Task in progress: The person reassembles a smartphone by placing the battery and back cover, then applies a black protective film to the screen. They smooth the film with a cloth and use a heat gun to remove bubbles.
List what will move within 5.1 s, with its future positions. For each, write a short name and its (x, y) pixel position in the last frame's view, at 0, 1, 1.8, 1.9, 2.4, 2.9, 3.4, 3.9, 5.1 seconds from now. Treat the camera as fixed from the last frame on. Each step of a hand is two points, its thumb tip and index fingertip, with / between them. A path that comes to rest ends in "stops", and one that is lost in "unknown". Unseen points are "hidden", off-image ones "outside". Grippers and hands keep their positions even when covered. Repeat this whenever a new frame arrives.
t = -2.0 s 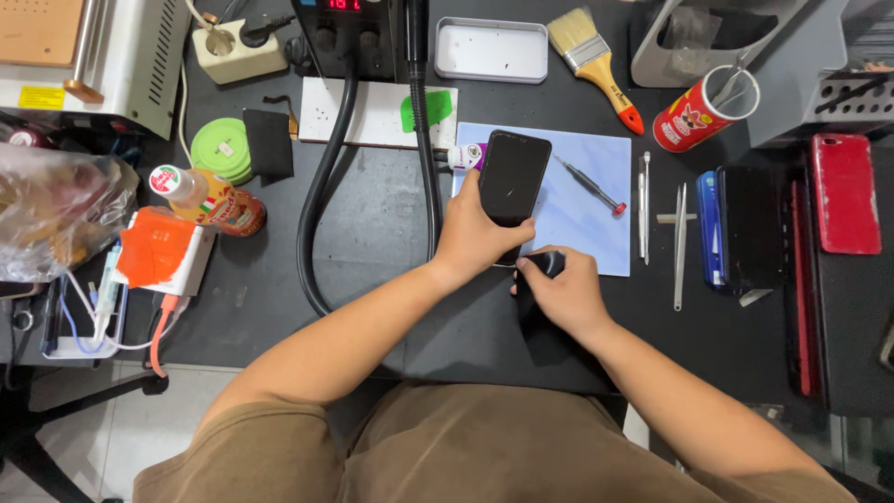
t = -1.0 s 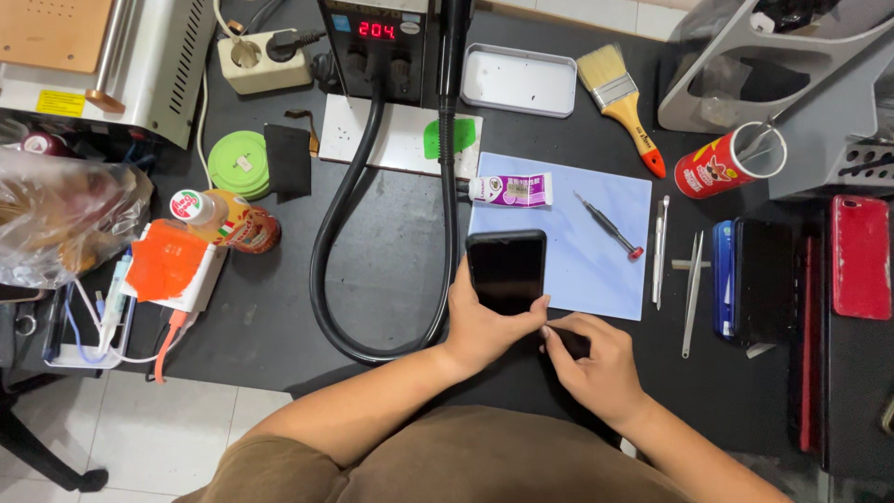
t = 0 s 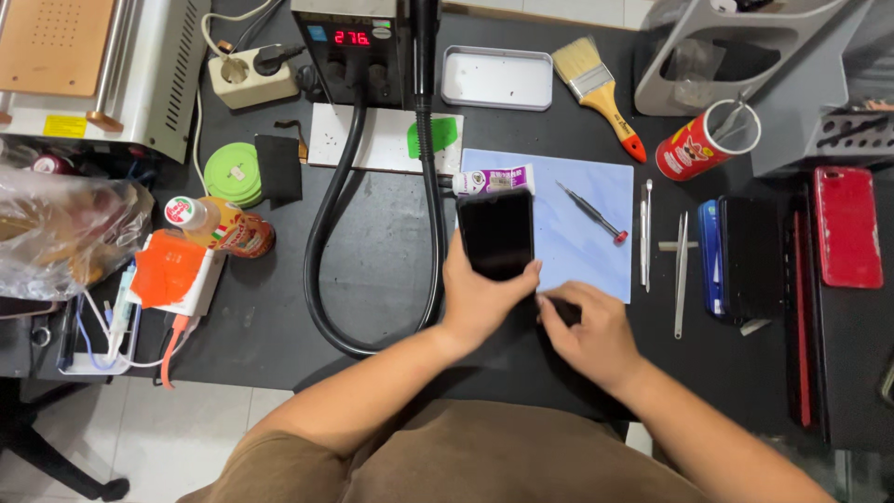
black smartphone: (497, 235) (481, 196) (470, 195) (468, 196) (460, 196) (457, 196) (454, 196) (450, 195) (516, 217)
black film sheet: (566, 335) (566, 268) (616, 231) (618, 230) (615, 230) (614, 229) (613, 229) (615, 241) (694, 226)
left hand: (538, 262)/(498, 226) (496, 209)/(491, 196) (499, 212)/(480, 182) (500, 214)/(480, 182) (494, 208)/(473, 187) (492, 204)/(468, 189) (490, 204)/(461, 188) (496, 209)/(458, 190) (513, 215)/(516, 194)
right hand: (543, 300)/(544, 295) (538, 238)/(560, 217) (551, 276)/(549, 270) (546, 275)/(546, 260) (539, 261)/(536, 256) (532, 257)/(535, 245) (530, 257)/(536, 241) (531, 257)/(536, 249) (602, 245)/(622, 218)

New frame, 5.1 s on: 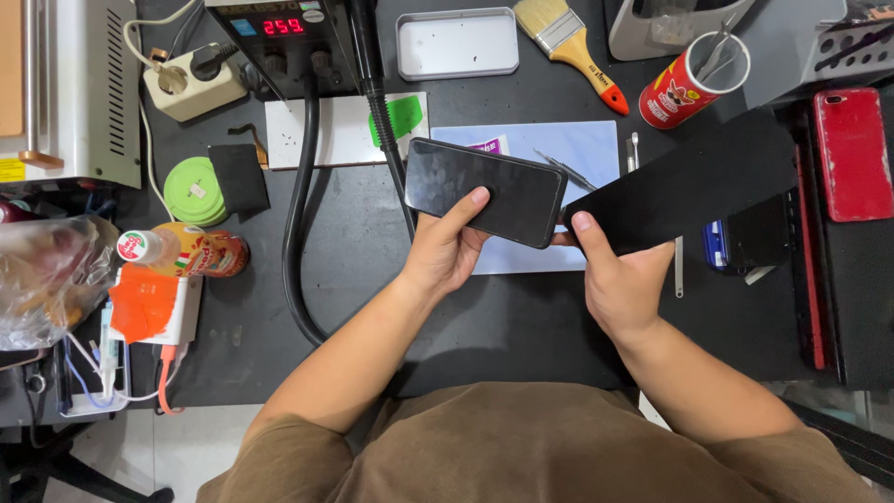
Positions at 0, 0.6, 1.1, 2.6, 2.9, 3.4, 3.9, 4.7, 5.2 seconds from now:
black smartphone: (485, 193) (470, 194) (468, 200) (481, 196) stops
black film sheet: (682, 184) (668, 190) (671, 208) (614, 164) (612, 174) (597, 170) (582, 177) (573, 218) (593, 170)
left hand: (480, 192)/(483, 165) (449, 179)/(451, 162) (464, 188)/(450, 165) (490, 183)/(481, 180) (492, 184)/(482, 173) (490, 184)/(481, 178) (490, 183)/(480, 180) (491, 184)/(482, 179) (488, 179)/(482, 170)
right hand: (579, 217)/(599, 182) (559, 209)/(568, 210) (559, 207)/(567, 212) (554, 198)/(555, 200) (552, 198)/(551, 202) (551, 199)/(553, 201) (546, 205)/(549, 199) (566, 221)/(552, 213) (538, 221)/(540, 223)

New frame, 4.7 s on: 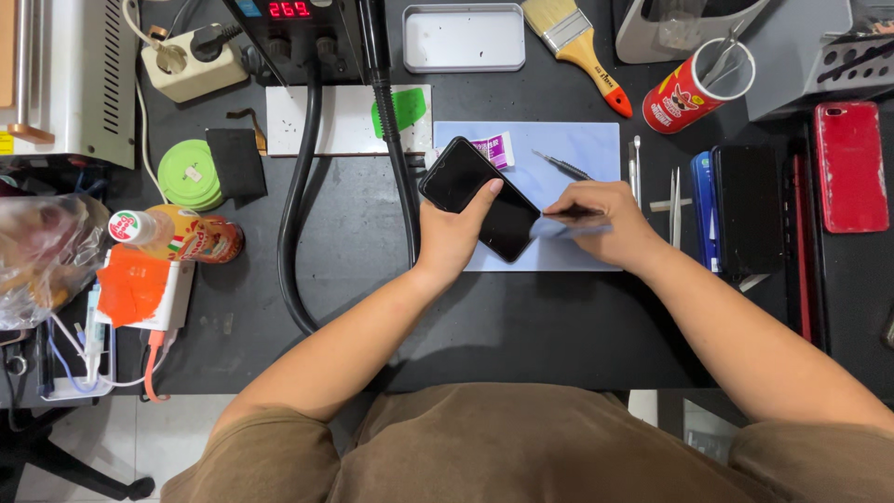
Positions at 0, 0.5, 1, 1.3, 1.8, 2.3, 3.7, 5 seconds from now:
black smartphone: (481, 198) (483, 195) (467, 200) (454, 210) (489, 236) (491, 241) (508, 220) (505, 215)
black film sheet: (576, 222) (598, 175) (555, 178) (554, 177) (536, 136) stops
black heat gun with hose: (374, 42) (374, 42) (374, 42) (374, 42) (374, 42) (374, 42) (374, 42) (326, 59)
left hand: (497, 185)/(487, 180) (494, 180)/(487, 172) (486, 198)/(478, 163) (424, 198)/(503, 169) (476, 216)/(544, 229) (482, 211)/(545, 221) (404, 83)/(336, 56) outside
right hand: (570, 225)/(556, 216) (541, 223)/(543, 226) (548, 229)/(562, 186) (562, 209)/(599, 163) (492, 258)/(537, 159) (502, 230)/(540, 149) (536, 217)/(530, 196) (535, 209)/(533, 188)

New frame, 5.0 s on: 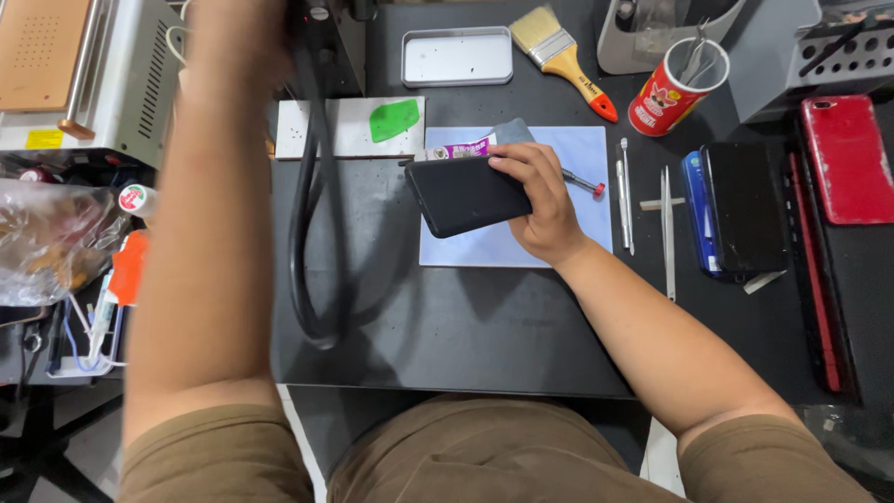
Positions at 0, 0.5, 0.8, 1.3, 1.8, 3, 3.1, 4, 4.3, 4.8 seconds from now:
black smartphone: (472, 193) (470, 193) (465, 192) (460, 195) (465, 188) (472, 172) (470, 172) (477, 172) stops
black heat gun with hose: (300, 35) (213, 49) (321, 28) (354, 21) (322, 60) stops
left hand: outside (281, 41)/(274, 61) outside (367, 10)/outside (377, 50)/(343, 19) (353, 301)/(337, 290) (359, 302)/(340, 285) (408, 108)/(341, 21) (407, 80)/outside (409, 89)/(354, 14)
right hand: (504, 192)/(494, 161) (500, 192)/(492, 160) (499, 190)/(490, 159) (496, 192)/(484, 160) (496, 187)/(488, 155) (495, 179)/(495, 149) (492, 178)/(494, 150) (499, 183)/(500, 151) stops

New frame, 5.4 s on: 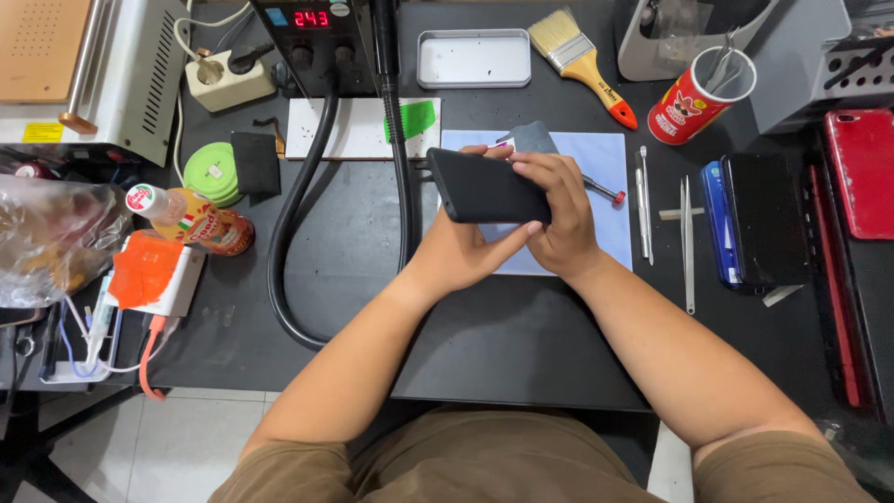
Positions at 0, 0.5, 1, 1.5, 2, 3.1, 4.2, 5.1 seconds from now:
black smartphone: (492, 187) (439, 171) (428, 182) (451, 190) (442, 185) (444, 179) (481, 189) (482, 207)
left hand: (536, 231)/(519, 163) (464, 193)/(436, 135) (408, 179)/(469, 145) (444, 185)/(487, 160) (412, 163)/(478, 152) (433, 171)/(455, 145) (492, 228)/(471, 157) (494, 242)/(480, 166)
right hand: (509, 212)/(520, 164) (490, 242)/(498, 201) (504, 220)/(509, 195) (514, 193)/(518, 186) (535, 174)/(536, 185) (483, 248)/(491, 211) (533, 206)/(508, 170) (542, 218)/(504, 200)

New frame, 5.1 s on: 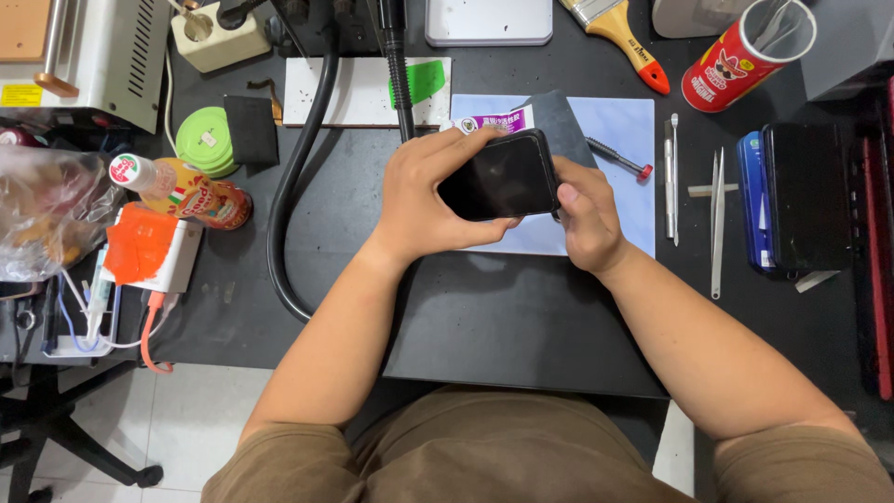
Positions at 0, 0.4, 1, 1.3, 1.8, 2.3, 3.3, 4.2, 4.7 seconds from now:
black smartphone: (499, 176) (495, 178) (486, 172) (506, 175) (504, 183) (505, 189) (516, 186) (505, 163) (506, 163)
black film sheet: (563, 131) (563, 131) (563, 131) (563, 131) (563, 131) (563, 131) (563, 131) (730, 41) (670, 18)
left hand: (511, 216)/(498, 130) (503, 214)/(496, 134) (500, 219)/(485, 124) (516, 219)/(500, 132) (512, 228)/(501, 139) (510, 233)/(498, 143) (521, 229)/(511, 137) (509, 208)/(501, 107) (514, 205)/(498, 110)
right hand: (565, 189)/(523, 167) (559, 190)/(517, 166) (571, 191)/(537, 140) (583, 186)/(519, 191) (577, 180)/(521, 195) (573, 176)/(544, 212) (626, 107)/(611, 92) (608, 157)/(615, 133) (565, 144)/(579, 122)

